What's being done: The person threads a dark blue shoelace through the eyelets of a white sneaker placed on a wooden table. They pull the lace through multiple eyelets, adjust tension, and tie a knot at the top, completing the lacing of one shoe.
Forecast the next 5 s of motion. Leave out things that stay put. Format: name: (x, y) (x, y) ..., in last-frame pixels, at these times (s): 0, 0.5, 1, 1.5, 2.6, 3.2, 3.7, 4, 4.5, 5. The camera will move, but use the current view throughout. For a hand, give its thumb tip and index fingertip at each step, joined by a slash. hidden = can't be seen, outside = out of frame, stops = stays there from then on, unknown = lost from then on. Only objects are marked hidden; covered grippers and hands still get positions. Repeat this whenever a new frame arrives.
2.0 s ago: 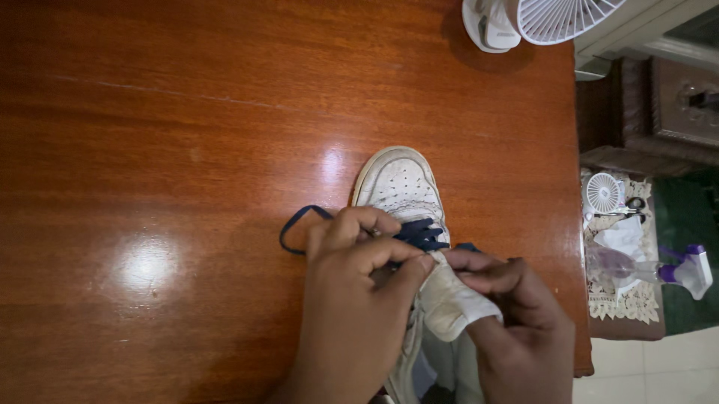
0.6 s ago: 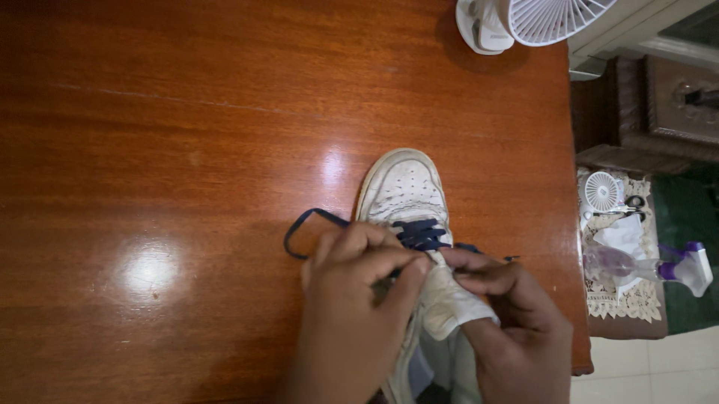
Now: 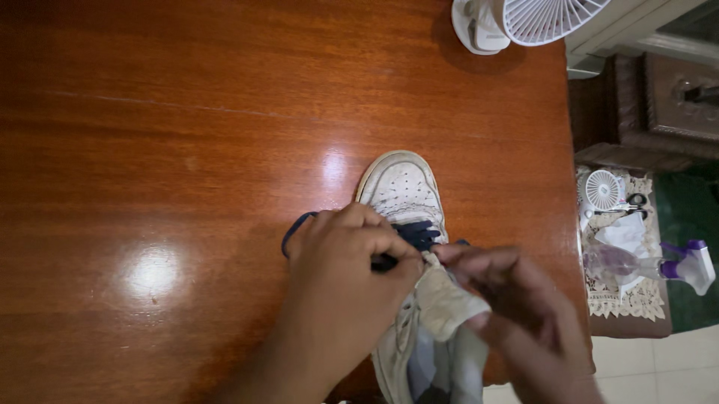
dark blue shoelace: (416, 236) (418, 239) (415, 262) (434, 240) (428, 232) (421, 238) (422, 238) (422, 240) (422, 246) (416, 249)
left hand: (410, 267)/(408, 264) (421, 267)/(411, 265) (449, 267)/(439, 261) (440, 281)/(432, 277) (443, 278)/(431, 276) (443, 288)/(443, 288) (438, 288)/(435, 285) (433, 292)/(433, 282) (426, 298)/(425, 286) (417, 298)/(420, 282)
right hand: (473, 326)/(465, 275) (452, 265)/(453, 231) (485, 266)/(487, 238) (460, 308)/(482, 258) (478, 302)/(489, 272) (470, 289)/(483, 260) (478, 279)/(479, 256) (515, 274)/(517, 257) (580, 278)/(574, 275) (617, 336)/(608, 321)

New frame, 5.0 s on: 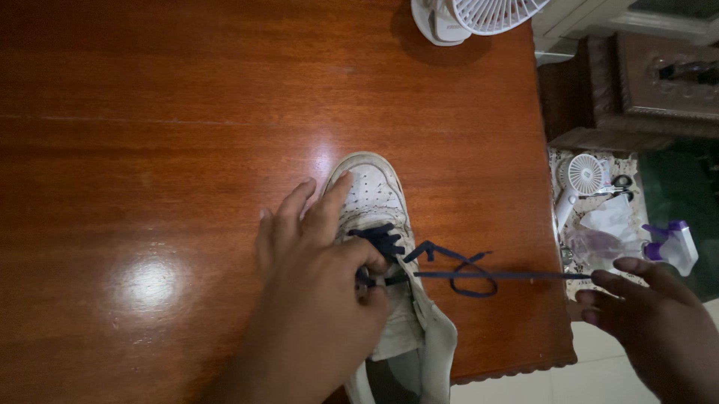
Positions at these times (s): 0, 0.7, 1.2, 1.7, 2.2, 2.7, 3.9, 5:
dark blue shoelace: (389, 246) (377, 247) (379, 248) (381, 246) (379, 244) (379, 242) (374, 239) (377, 247)
white sneaker: (391, 274) (384, 275) (380, 277) (381, 277) (381, 278) (377, 285) (376, 292) (347, 249)
left hand: (377, 297)/(379, 281) (371, 298)/(331, 254) (363, 289)/(323, 251) (364, 289)/(323, 253) (369, 290)/(336, 273) (382, 297)/(355, 250) (369, 302)/(336, 291) (340, 284)/(310, 276)
right hand: (597, 316)/(589, 302) (427, 280)/(422, 261) (486, 262)/(481, 271) (542, 257)/(527, 270) (508, 293)/(502, 299) (422, 256)/(413, 224) outside outside

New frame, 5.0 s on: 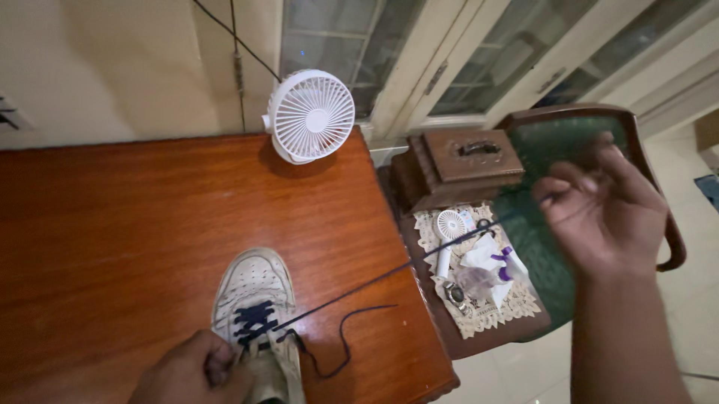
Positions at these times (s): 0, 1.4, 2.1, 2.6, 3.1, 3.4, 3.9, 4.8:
white sneaker: (258, 334) (268, 353) (258, 357) (257, 362) (254, 358) (256, 357) (255, 359) (253, 362)
left hand: (255, 368)/(228, 370) outside/(258, 353) (256, 387)/(253, 356) (244, 385)/(248, 357) (239, 386)/(240, 358) (243, 377)/(241, 362) stops
right hand: (615, 146)/(616, 144) (285, 312)/(279, 308) (273, 329)/(268, 334) (268, 326)/(275, 338) (274, 333)/(282, 340) (271, 336)/(285, 339) (272, 335)/(288, 343) (261, 335)/(269, 349)

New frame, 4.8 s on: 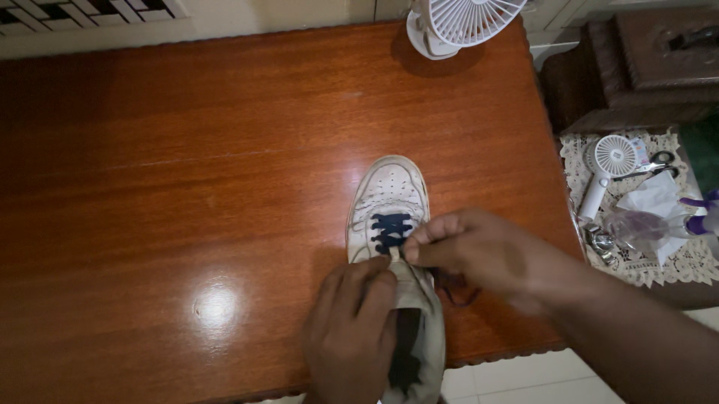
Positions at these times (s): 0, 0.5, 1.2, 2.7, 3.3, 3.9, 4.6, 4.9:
left hand: (389, 291)/(390, 274) (398, 297)/(380, 256) (380, 267)/(377, 268) (224, 301)/(223, 317) (168, 333)/(164, 350) (377, 269)/(369, 254) (325, 281)/(329, 270) (312, 291)/(325, 274)
right hand: (402, 250)/(407, 266) (404, 250)/(399, 264) (402, 253)/(404, 269) (464, 232)/(452, 224) (444, 242)/(436, 229) (447, 237)/(435, 236) (450, 248)/(432, 240) (439, 254)/(422, 243)

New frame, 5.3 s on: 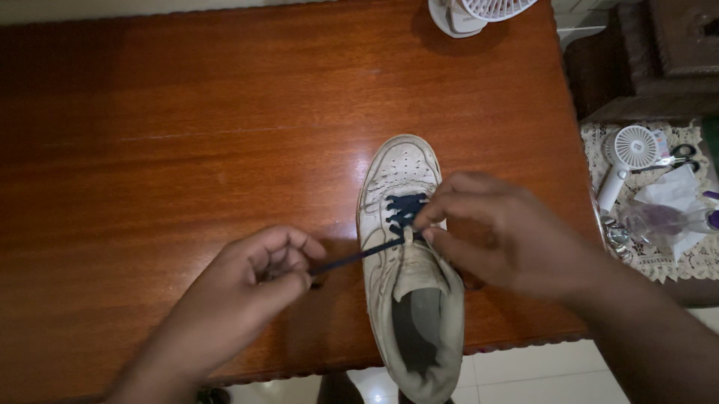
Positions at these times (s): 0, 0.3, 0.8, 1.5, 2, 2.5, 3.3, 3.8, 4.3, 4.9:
dark blue shoelace: (404, 220) (402, 220) (379, 226) (412, 216) (409, 228) (404, 231) (419, 219) (414, 212) stops
white sneaker: (411, 263) (411, 263) (411, 263) (411, 263) (408, 269) (410, 277) (415, 270) (415, 264) stops
left hand: (306, 281)/(318, 263) (299, 276)/(313, 256) (351, 249)/(359, 187) (291, 186)/(295, 160) (399, 268)/(377, 257) (391, 265)/(383, 264) (378, 258)/(378, 253) (376, 253)/(379, 252) (371, 253)/(374, 257) (373, 253)/(380, 253)
right hand: (426, 243)/(411, 230) (434, 234)/(420, 218) (363, 263)/(348, 243) (555, 98)/(534, 130) outside outside (412, 244)/(396, 241) (412, 241)/(402, 230) (412, 242)/(409, 234) (410, 250)/(402, 234)

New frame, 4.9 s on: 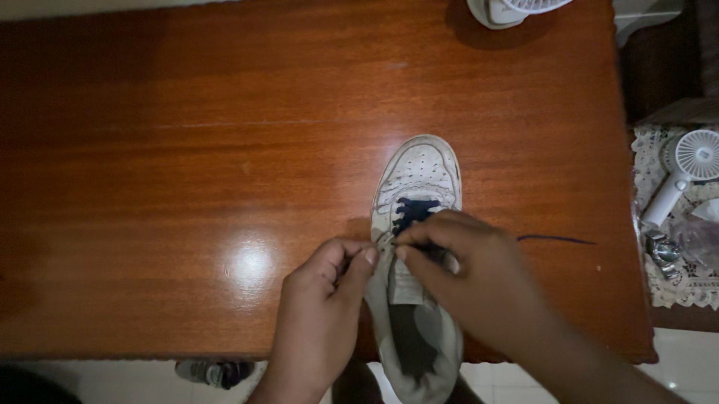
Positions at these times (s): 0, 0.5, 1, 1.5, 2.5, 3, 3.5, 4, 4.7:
dark blue shoelace: (413, 215) (414, 216) (416, 218) (417, 225) (423, 221) stops
left hand: (371, 257)/(379, 256) (379, 265)/(386, 258) (383, 260)/(388, 249) (370, 245)/(381, 243) (353, 240)/(346, 217) (394, 249)/(387, 256) (354, 249)/(353, 262) (290, 260)/(298, 276) (270, 273)/(272, 281)
right hand: (408, 257)/(403, 240) (407, 253)/(404, 236) (418, 253)/(404, 241) (440, 250)/(422, 222) (450, 237)/(431, 215) (473, 238)/(462, 216) (490, 212)/(480, 189) (470, 238)/(467, 240) (459, 249)/(445, 230)

